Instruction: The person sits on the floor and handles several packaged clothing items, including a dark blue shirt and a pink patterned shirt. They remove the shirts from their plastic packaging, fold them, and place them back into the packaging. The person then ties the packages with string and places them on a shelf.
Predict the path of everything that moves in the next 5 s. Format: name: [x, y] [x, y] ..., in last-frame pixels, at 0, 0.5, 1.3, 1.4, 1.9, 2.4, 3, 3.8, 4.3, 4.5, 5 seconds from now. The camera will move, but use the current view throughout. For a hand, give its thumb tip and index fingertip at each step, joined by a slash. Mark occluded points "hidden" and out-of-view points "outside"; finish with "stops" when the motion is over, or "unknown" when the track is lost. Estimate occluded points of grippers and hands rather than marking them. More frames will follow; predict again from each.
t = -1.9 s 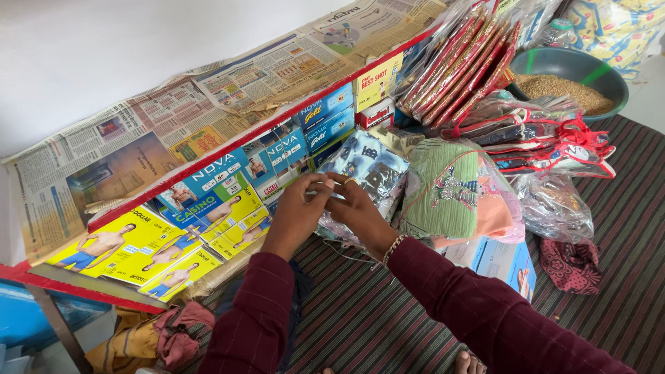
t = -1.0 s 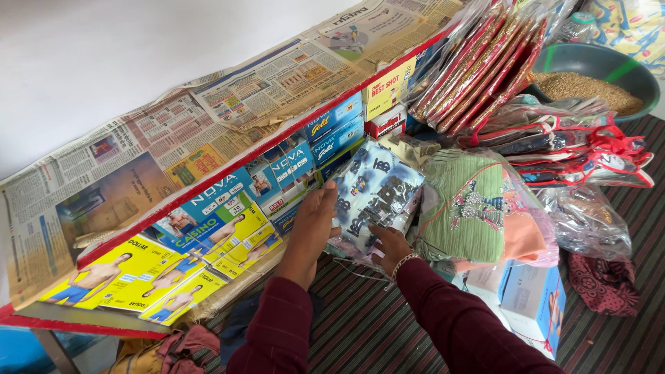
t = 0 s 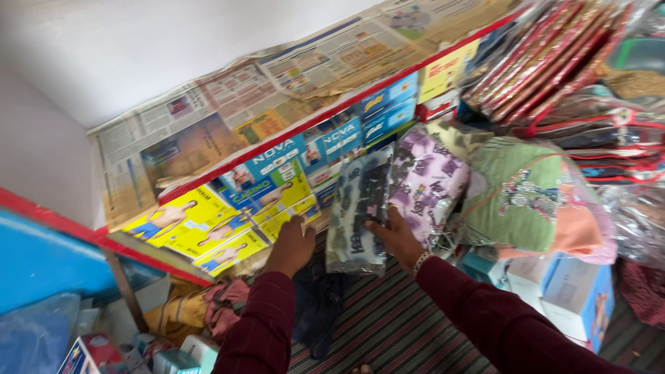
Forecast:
blue patterned shirt in plastic packet: [359, 211] [359, 216] [418, 179] [432, 176] [473, 90] [459, 107] [452, 181] [455, 208] [468, 259] [468, 260] [459, 193]
dark navy cloth: [317, 306] [290, 288] [307, 201] [309, 178] [460, 204] [462, 199] [403, 198] [383, 137] [455, 195] [442, 189] [371, 154]
left hand: [313, 224]/[301, 214] [339, 300]/[313, 275] [263, 166]/[271, 168] [259, 145]/[276, 141] [531, 179]/[482, 137] [511, 178]/[477, 150] [370, 127]/[361, 137] [330, 114]/[338, 103] [443, 122]/[408, 110] [413, 112]/[401, 113] [308, 121]/[340, 109]
right hand: [366, 223]/[375, 216] [375, 227]/[376, 216] [460, 174]/[442, 173] [476, 167]/[454, 167] [492, 185]/[472, 161] [502, 163]/[465, 154] [484, 166]/[455, 162] [464, 188]/[472, 202] [457, 214]/[449, 199] [457, 219]/[443, 197] [486, 171]/[482, 164]

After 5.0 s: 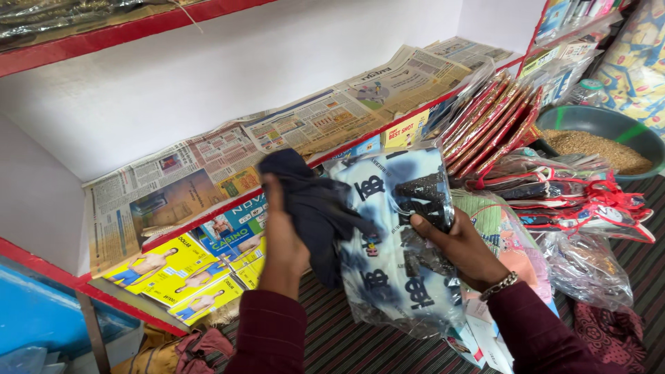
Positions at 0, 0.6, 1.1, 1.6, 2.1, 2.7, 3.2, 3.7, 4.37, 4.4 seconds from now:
blue patterned shirt in plastic packet: [395, 239] [390, 240] [402, 225] [394, 222] [398, 243] [365, 287] [389, 249] [392, 210] [403, 205] [404, 200]
dark navy cloth: [310, 210] [349, 217] [365, 240] [309, 220] [286, 170] [359, 209] [368, 217] [388, 210] [379, 204] [395, 215]
left hand: [270, 181]/[298, 171] [332, 172]/[327, 180] [355, 196]/[347, 201] [274, 179]/[277, 184] [326, 167]/[320, 171] [350, 180]/[341, 167] [368, 239]/[347, 245] [411, 228]/[382, 197] [391, 221]/[375, 193] [405, 233]/[389, 202]
right hand: [413, 221]/[413, 215] [396, 234]/[397, 232] [420, 211]/[415, 209] [415, 223]/[404, 221] [416, 242]/[408, 244] [385, 267]/[369, 268] [398, 237]/[385, 236] [408, 226]/[397, 213] [414, 220]/[401, 212] [416, 222]/[401, 212]

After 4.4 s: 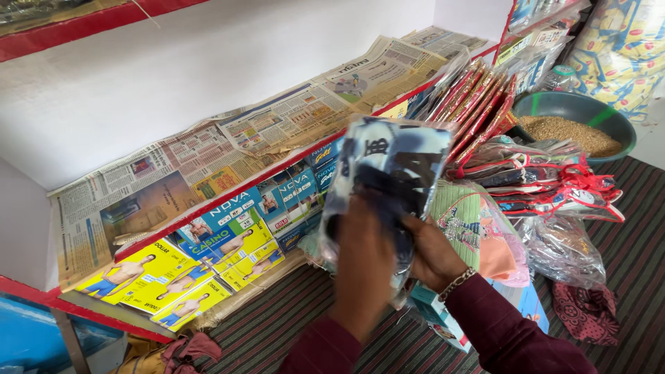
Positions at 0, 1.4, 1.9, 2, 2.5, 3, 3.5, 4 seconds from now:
blue patterned shirt in plastic packet: [387, 192] [415, 193] [373, 197] [375, 195] [389, 211] [385, 217] [377, 244] [364, 235]
dark navy cloth: [376, 208] [277, 208] [326, 190] [365, 197] [335, 193] [343, 183] [322, 184] [241, 268]
left hand: [388, 226]/[370, 195] [273, 194]/[276, 191] [356, 211]/[345, 188] [379, 227]/[370, 197] [366, 207]/[342, 186] [355, 187]/[333, 174] [330, 190]/[316, 176] [251, 260]/[236, 246]
right hand: [399, 214]/[384, 205] [444, 187]/[426, 185] [407, 202]/[419, 198] [416, 197]/[394, 205] [422, 206]/[401, 209] [417, 208]/[390, 216] [399, 231]/[394, 230] [382, 219]/[363, 224]

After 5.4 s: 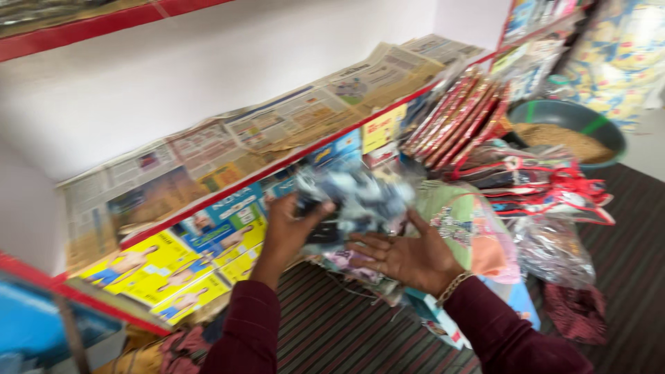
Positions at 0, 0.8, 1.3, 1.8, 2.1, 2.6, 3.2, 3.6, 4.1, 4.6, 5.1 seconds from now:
blue patterned shirt in plastic packet: [353, 203] [352, 201] [336, 208] [379, 215] [434, 243] [355, 211] [353, 185] [441, 179] [461, 184] [466, 204] [478, 208]
purple patterned shirt in plastic packet: [353, 265] [353, 265] [353, 265] [353, 265] [353, 265] [353, 265] [353, 265] [353, 265] [353, 265] [353, 265] [367, 222]
thin red string: [463, 195] [463, 195] [438, 178] [420, 174] [436, 184] [456, 197] [458, 201] hidden hidden hidden hidden
left hand: [329, 208]/[324, 196] [337, 183]/[330, 179] [318, 184]/[311, 187] [330, 184]/[345, 189] [400, 205]/[404, 209] [333, 182]/[332, 187] [338, 170]/[329, 172] [410, 151]/[404, 151] [455, 233]/[451, 210] [390, 203]/[384, 192] [344, 237]/[324, 221]
right hand: [406, 208]/[362, 233] [434, 246]/[433, 234] [429, 177]/[437, 173] [424, 171]/[420, 176] [432, 209]/[428, 209] [510, 199]/[510, 204] [511, 220]/[523, 226] [535, 220]/[551, 222] [464, 215]/[467, 195] [444, 226]/[444, 210] [425, 236]/[429, 216]

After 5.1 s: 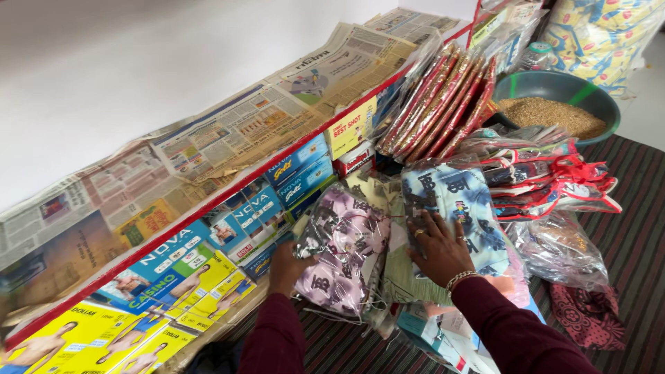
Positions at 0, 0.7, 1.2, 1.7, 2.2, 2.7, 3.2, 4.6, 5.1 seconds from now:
purple patterned shirt in plastic packet: [338, 249] [150, 371] hidden hidden hidden hidden hidden hidden hidden
left hand: [319, 257]/[294, 240] [236, 218]/[217, 191] [243, 294]/[249, 275] [220, 268]/[233, 260] [361, 278]/[354, 252] [356, 285]/[351, 264] [266, 262]/[225, 235] [243, 228]/[235, 226] [228, 232]/[214, 239]
right hand: [411, 251]/[413, 226] [388, 211]/[379, 213] [378, 210]/[366, 213] [397, 201]/[391, 192] [423, 183]/[410, 170] [416, 183]/[403, 174] [411, 188]/[394, 181] [369, 238]/[387, 232] [366, 248]/[370, 239]

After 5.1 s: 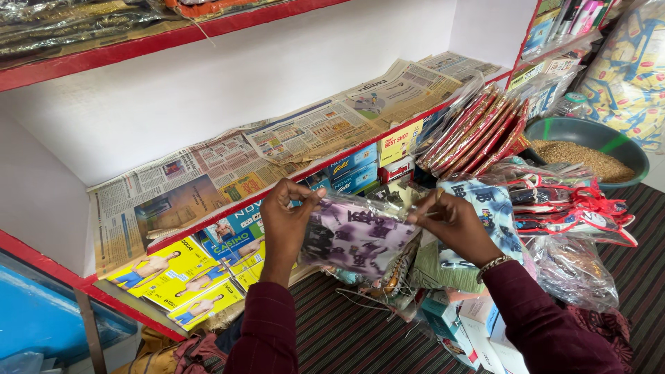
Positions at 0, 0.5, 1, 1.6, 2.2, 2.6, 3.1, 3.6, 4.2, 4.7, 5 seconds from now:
purple patterned shirt in plastic packet: [359, 234] [324, 251] [248, 305] [195, 325] [220, 315] [276, 267] [409, 256] [465, 224] [457, 213] [354, 238] [379, 232]
dusty pink cloth: [201, 353] [201, 353] [201, 353] [194, 366] [214, 368] [184, 324] [332, 238] [460, 189] [394, 215] [259, 263] [194, 336]
left hand: [322, 191]/[311, 194] [300, 190]/[292, 194] [170, 325]/[165, 318] outside [196, 357]/[197, 370] [154, 301]/[159, 293] [267, 204]/[295, 185] [478, 205]/[449, 166] [365, 185]/[375, 177] [245, 228]/[241, 214] [209, 293]/[189, 267]
right hand: [414, 219]/[417, 215] [358, 236]/[361, 244] [284, 290]/[271, 272] [234, 322]/[223, 299] [242, 302]/[236, 280] [302, 245]/[302, 244] [460, 229]/[426, 218] [501, 208]/[466, 192] [514, 201]/[474, 192] [421, 203]/[380, 203] [450, 197]/[413, 194]

